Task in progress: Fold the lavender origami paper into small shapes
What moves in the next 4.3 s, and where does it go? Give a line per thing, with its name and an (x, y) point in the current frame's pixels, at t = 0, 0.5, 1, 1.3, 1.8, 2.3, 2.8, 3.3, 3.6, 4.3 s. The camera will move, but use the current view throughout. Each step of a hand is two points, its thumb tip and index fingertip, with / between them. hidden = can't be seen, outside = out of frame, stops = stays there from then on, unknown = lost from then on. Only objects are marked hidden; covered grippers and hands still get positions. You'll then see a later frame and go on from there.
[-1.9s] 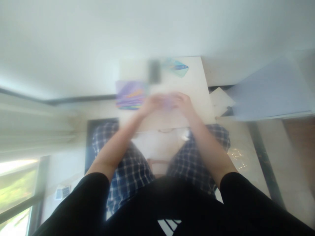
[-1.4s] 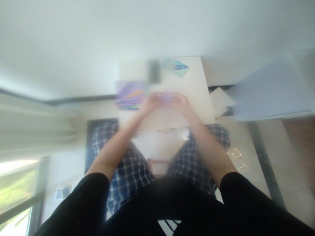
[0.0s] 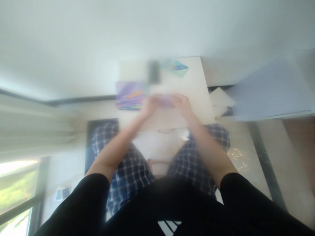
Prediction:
lavender origami paper: (165, 101) (165, 101) (165, 102) (165, 101) (166, 102) (165, 102) (165, 101) (162, 100) (161, 100) (159, 99)

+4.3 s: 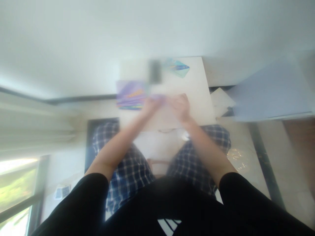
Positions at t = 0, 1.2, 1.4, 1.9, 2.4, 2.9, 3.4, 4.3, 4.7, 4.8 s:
lavender origami paper: (159, 99) (162, 99) (161, 98) (162, 97) (168, 102) stops
left hand: (163, 99)/(162, 98) (166, 101)/(166, 101) (166, 100)/(166, 100) (166, 101)/(164, 100) (166, 105)/(170, 97) (167, 97)/(169, 94) (169, 99)/(170, 95) (166, 99)/(167, 96) (165, 100)/(168, 102) (165, 100)/(166, 106)
right hand: (169, 101)/(165, 101) (171, 100)/(169, 100) (170, 101)/(169, 101) (172, 97)/(171, 98) (167, 101)/(165, 94) (170, 98)/(165, 93) (167, 101)/(165, 94) (166, 102)/(165, 96) (169, 99)/(166, 98) (168, 100)/(165, 99)

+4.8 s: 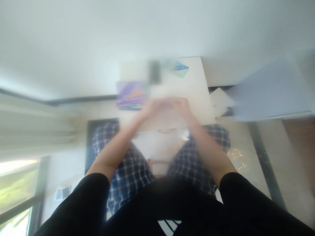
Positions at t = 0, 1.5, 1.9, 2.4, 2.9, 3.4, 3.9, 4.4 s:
left hand: (165, 101)/(166, 107) (163, 103)/(163, 99) (165, 106)/(165, 100) (164, 104)/(163, 100) (165, 103)/(164, 102) (165, 102)/(164, 102) (164, 103)/(161, 99) (164, 105)/(162, 104)

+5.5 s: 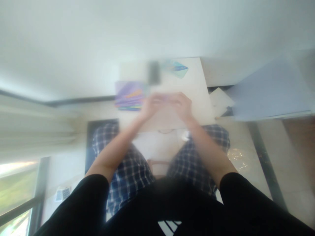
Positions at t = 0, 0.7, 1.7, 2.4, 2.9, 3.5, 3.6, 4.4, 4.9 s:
lavender origami paper: (166, 99) (166, 98) (166, 102) (163, 105) (163, 102) stops
right hand: (170, 100)/(168, 101) (168, 101)/(166, 103) (168, 99)/(168, 98) (164, 102)/(166, 100) (164, 105)/(163, 97) (167, 102)/(167, 101) (166, 102)/(167, 101) (164, 108)/(165, 101) (163, 106)/(164, 101)

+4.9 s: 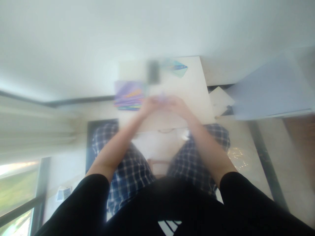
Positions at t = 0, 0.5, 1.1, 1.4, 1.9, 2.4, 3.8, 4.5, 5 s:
left hand: (164, 105)/(162, 102) (163, 106)/(162, 102) (165, 105)/(163, 102) (163, 106)/(163, 103) (164, 108)/(165, 107) (167, 107)/(166, 103) (164, 104)/(163, 107) (161, 101)/(161, 97) (165, 107)/(161, 99)
right hand: (163, 106)/(164, 101) (166, 104)/(165, 102) (165, 105)/(165, 102) (167, 105)/(165, 102) (166, 102)/(166, 101) (168, 102)/(164, 101) (169, 104)/(164, 97) (167, 105)/(166, 98) (165, 102)/(165, 102)

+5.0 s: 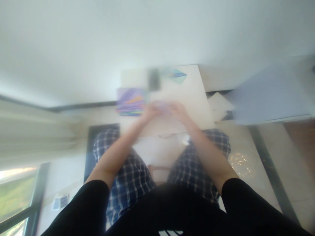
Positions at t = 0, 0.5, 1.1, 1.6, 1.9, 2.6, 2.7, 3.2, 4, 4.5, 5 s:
left hand: (165, 112)/(162, 104) (163, 106)/(161, 108) (163, 106)/(161, 107) (163, 106)/(161, 107) (162, 106)/(161, 107) (161, 107)/(161, 105) (161, 109)/(162, 105) (162, 106)/(161, 105) (161, 104)/(160, 102) (165, 108)/(162, 103) (165, 107)/(165, 104)
right hand: (166, 108)/(166, 107) (166, 111)/(166, 111) (165, 108)/(164, 111) (165, 109)/(164, 112) (165, 109)/(164, 112) (170, 100)/(170, 104) (170, 101)/(171, 101) (170, 101)/(167, 103) (165, 104)/(166, 103) (163, 109)/(164, 107) (168, 105)/(166, 106)

